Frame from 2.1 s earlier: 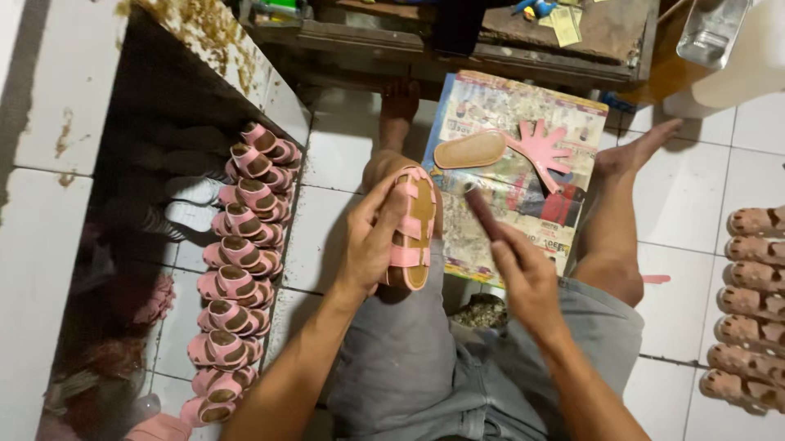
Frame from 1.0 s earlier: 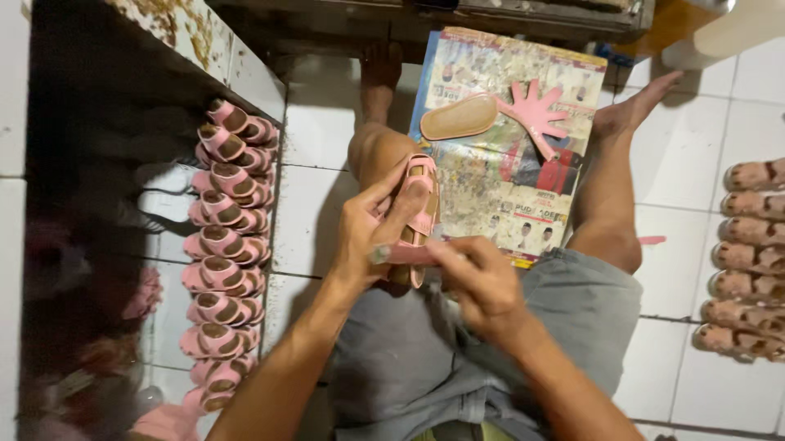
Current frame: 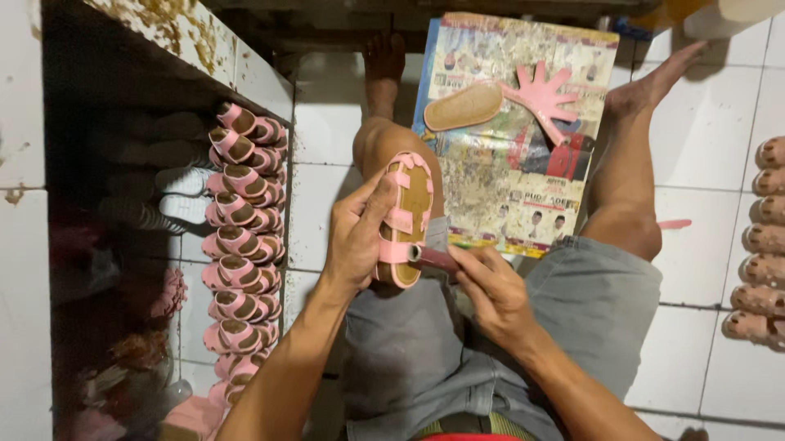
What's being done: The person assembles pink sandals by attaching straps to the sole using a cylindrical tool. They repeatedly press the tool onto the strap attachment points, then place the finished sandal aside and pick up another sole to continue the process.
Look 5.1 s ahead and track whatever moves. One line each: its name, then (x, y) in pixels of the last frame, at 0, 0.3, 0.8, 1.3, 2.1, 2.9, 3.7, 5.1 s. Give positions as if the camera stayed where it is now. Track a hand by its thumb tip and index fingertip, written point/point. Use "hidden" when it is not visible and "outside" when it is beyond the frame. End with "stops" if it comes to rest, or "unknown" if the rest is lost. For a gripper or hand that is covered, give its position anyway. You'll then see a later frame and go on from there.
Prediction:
pink strapped sandal: (406, 219) (415, 226) (425, 223) (406, 222) (411, 244) (413, 242) (416, 248) (442, 231)
maroon and white cylindrical tool: (444, 261) (449, 222) (442, 230) (427, 220) (492, 217) (482, 222) (469, 240) (462, 246)
left hand: (387, 182)/(409, 163) (404, 189)/(415, 170) (423, 198)/(420, 167) (380, 178)/(413, 189) (429, 268)/(416, 180) (437, 267)/(443, 202) (431, 270)/(439, 201) (447, 274)/(454, 192)
right hand: (461, 276)/(451, 247) (468, 249)/(465, 218) (476, 250)/(471, 222) (447, 235)/(441, 208) (501, 238)/(500, 207) (495, 237)/(490, 209) (479, 254)/(475, 228) (487, 258)/(488, 234)

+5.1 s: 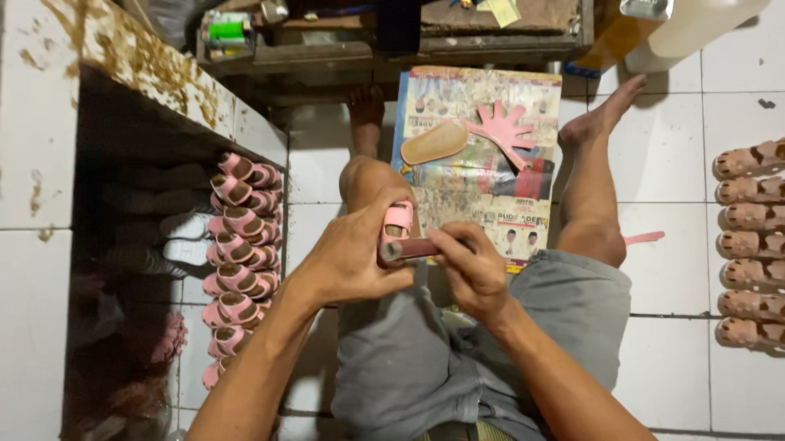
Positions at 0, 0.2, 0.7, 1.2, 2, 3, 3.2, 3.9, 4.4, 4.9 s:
pink strapped sandal: (397, 233) (388, 237) (374, 239) (393, 244) (392, 258) (474, 288) (454, 279) (412, 265) (418, 267) (385, 243)
maroon and white cylindrical tool: (420, 247) (443, 248) (383, 263) (432, 247) (450, 250) (453, 209) (484, 218) (471, 280) (478, 294) (490, 259)
left hand: (405, 270)/(404, 199) (401, 270)/(401, 197) (397, 278)/(390, 206) (410, 270)/(407, 208) (408, 273)/(413, 220) (491, 328)/(494, 249) (445, 250)/(445, 217) (404, 226)/(419, 229) (409, 227)/(424, 229) (365, 223)/(375, 203)
right hand: (443, 257)/(439, 234) (448, 254)/(444, 231) (417, 266)/(409, 245) (442, 254)/(435, 231) (458, 259)/(452, 233) (470, 249)/(462, 233) (477, 246)/(475, 224) (479, 289)/(473, 267) (485, 298)/(482, 277) (499, 273)/(492, 250)

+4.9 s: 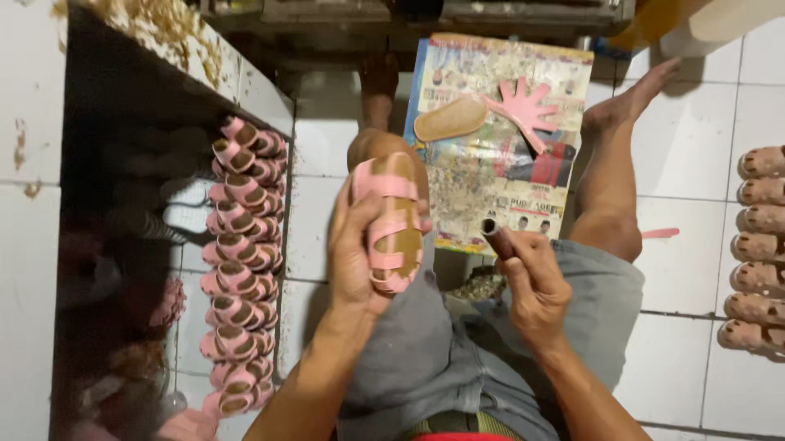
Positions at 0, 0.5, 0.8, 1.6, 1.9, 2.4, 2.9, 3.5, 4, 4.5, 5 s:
pink strapped sandal: (390, 220) (374, 209) (377, 204) (375, 214) (375, 210) (379, 214) (383, 214) (387, 217) (394, 221) (394, 219) (431, 258)
maroon and white cylindrical tool: (502, 245) (441, 238) (419, 255) (412, 247) (476, 205) (440, 228) (442, 228) (448, 199) (408, 202) (413, 194) (492, 240)
left hand: (370, 196)/(382, 176) (377, 179)/(351, 154) (380, 180)/(352, 157) (358, 178)/(364, 160) (359, 179)/(361, 158) (381, 187)/(363, 157) (384, 188)/(369, 159) (386, 189)/(376, 164) (394, 189)/(380, 162) (397, 193)/(382, 166) (438, 253)/(433, 208)
right hand: (510, 260)/(505, 236) (447, 253)/(438, 228) (436, 261)/(425, 238) (424, 251)/(416, 230) (483, 222)/(481, 199) (454, 235)/(444, 210) (455, 239)/(448, 214) (455, 214)/(453, 188) (434, 224)/(431, 200) (436, 211)/(429, 186) (467, 264)/(460, 267)

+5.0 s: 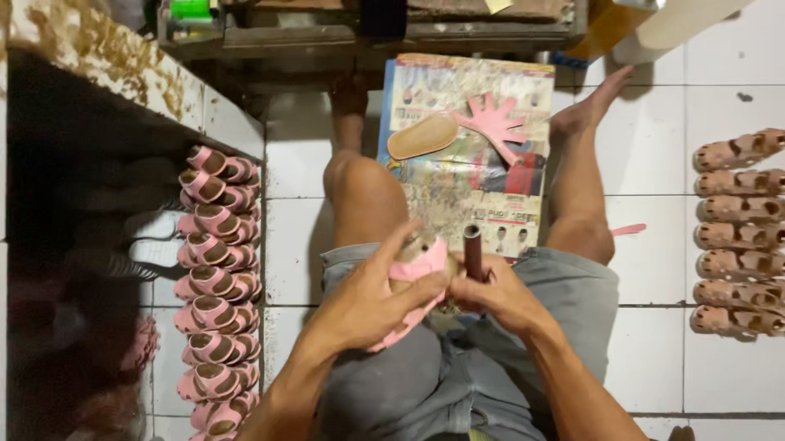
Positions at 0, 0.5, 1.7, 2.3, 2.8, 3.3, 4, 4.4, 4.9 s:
pink strapped sandal: (415, 284) (457, 269) (306, 284) (238, 332) outside (179, 426) hidden hidden hidden
maroon and white cylindrical tool: (473, 260) (515, 380) (442, 258) (437, 230) (435, 253) (437, 231) (444, 209) (492, 213) (492, 213)
tan sole with pink edge: (423, 136) (423, 136) (423, 136) (423, 136) (423, 136) (423, 136) (423, 136) (423, 136) (448, 124)
wooden shoe last: hidden outside hidden hidden hidden hidden outside (455, 255) (533, 305)
left hand: (422, 281)/(412, 234) (387, 212)/(466, 211) (286, 292)/(290, 246) (230, 353)/(194, 299) (153, 428)/outside (165, 403)/(133, 418) outside (430, 289)/(423, 242) (454, 122)/(460, 100)
right hand: (451, 286)/(444, 288) (471, 297)/(503, 265) (441, 249)/(444, 222) (450, 228)/(459, 198) (459, 227)/(477, 202) (467, 230)/(478, 206) (431, 175)/(441, 153) (464, 220)/(440, 203) (512, 317)/(493, 277)

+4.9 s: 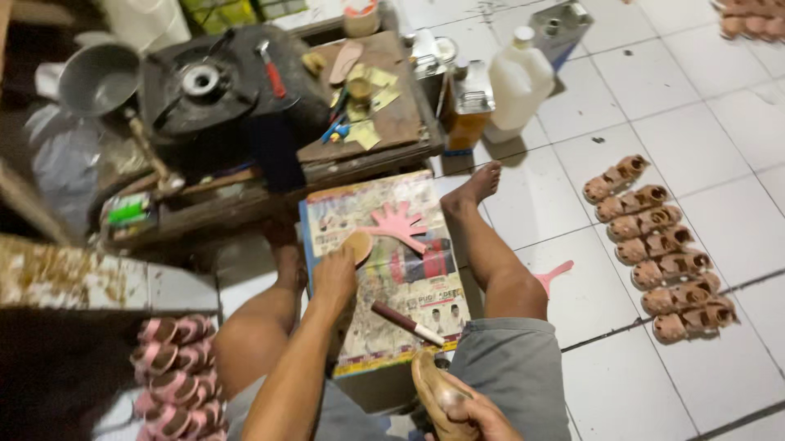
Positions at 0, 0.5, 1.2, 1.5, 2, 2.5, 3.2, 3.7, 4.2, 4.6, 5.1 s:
tan sole with pink edge: (356, 249) (363, 311) (392, 327) (387, 327) (346, 310) (307, 293) (381, 324) hidden hidden hidden hidden
pink fan-shaped strap piece: (397, 224) (397, 224) (397, 224) (397, 224) (397, 224) (423, 222) (448, 317) (447, 337) (412, 428) outside outside
wooden shoe last: (442, 394) (393, 326) (417, 372) (405, 370) (314, 317) (320, 322) (405, 379) (361, 355) outside outside outside
left hand: (351, 252)/(351, 233) (408, 361)/(370, 322) (439, 434)/(384, 327) (428, 434)/(378, 329) (308, 325)/(295, 288) (337, 350)/(307, 289) outside/(364, 338) (370, 374)/(340, 320) outside/(447, 433) outside/(418, 431) outside
right hand: (455, 406)/(434, 370) (404, 361)/(412, 312) (445, 410)/(460, 374) (432, 409)/(443, 366) (379, 268)/(384, 239) (415, 239)/(407, 236) (429, 418)/(450, 372) (458, 369)/(458, 339) outside/(435, 426) outside/(428, 425) outside

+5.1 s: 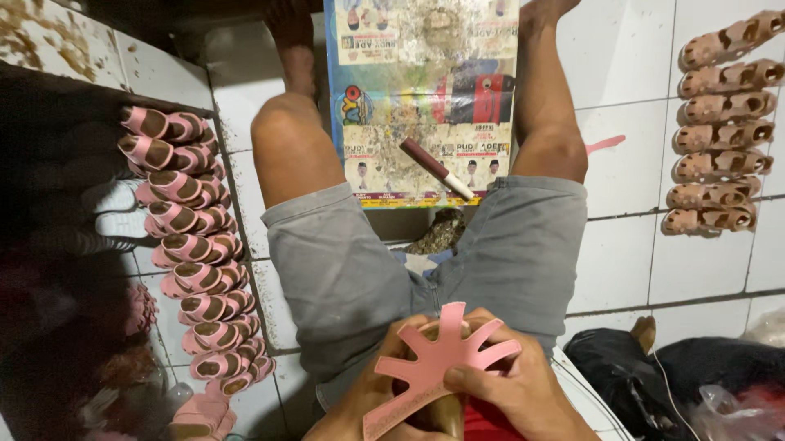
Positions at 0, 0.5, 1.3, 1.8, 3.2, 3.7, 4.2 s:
tan sole with pink edge: hidden hidden hidden hidden (395, 354) (392, 375) hidden
pink fan-shaped strap piece: (444, 358) (441, 368) (440, 355) (439, 362) (398, 390) (401, 414) (425, 377)
wooden shoe last: (444, 410) (440, 416) (435, 415) (437, 418) (415, 434) outside (436, 418)
left hand: (457, 419)/(454, 324) (440, 400)/(428, 347) (432, 383)/(431, 344) (434, 392)/(433, 342) (377, 415)/(376, 353) (380, 428)/(387, 373) (419, 405)/(409, 340)
right hand: (454, 379)/(442, 343) (456, 388)/(444, 349) (450, 376)/(434, 333) (454, 384)/(436, 342) (448, 382)/(437, 386) (438, 399)/(432, 396) (468, 387)/(448, 298)

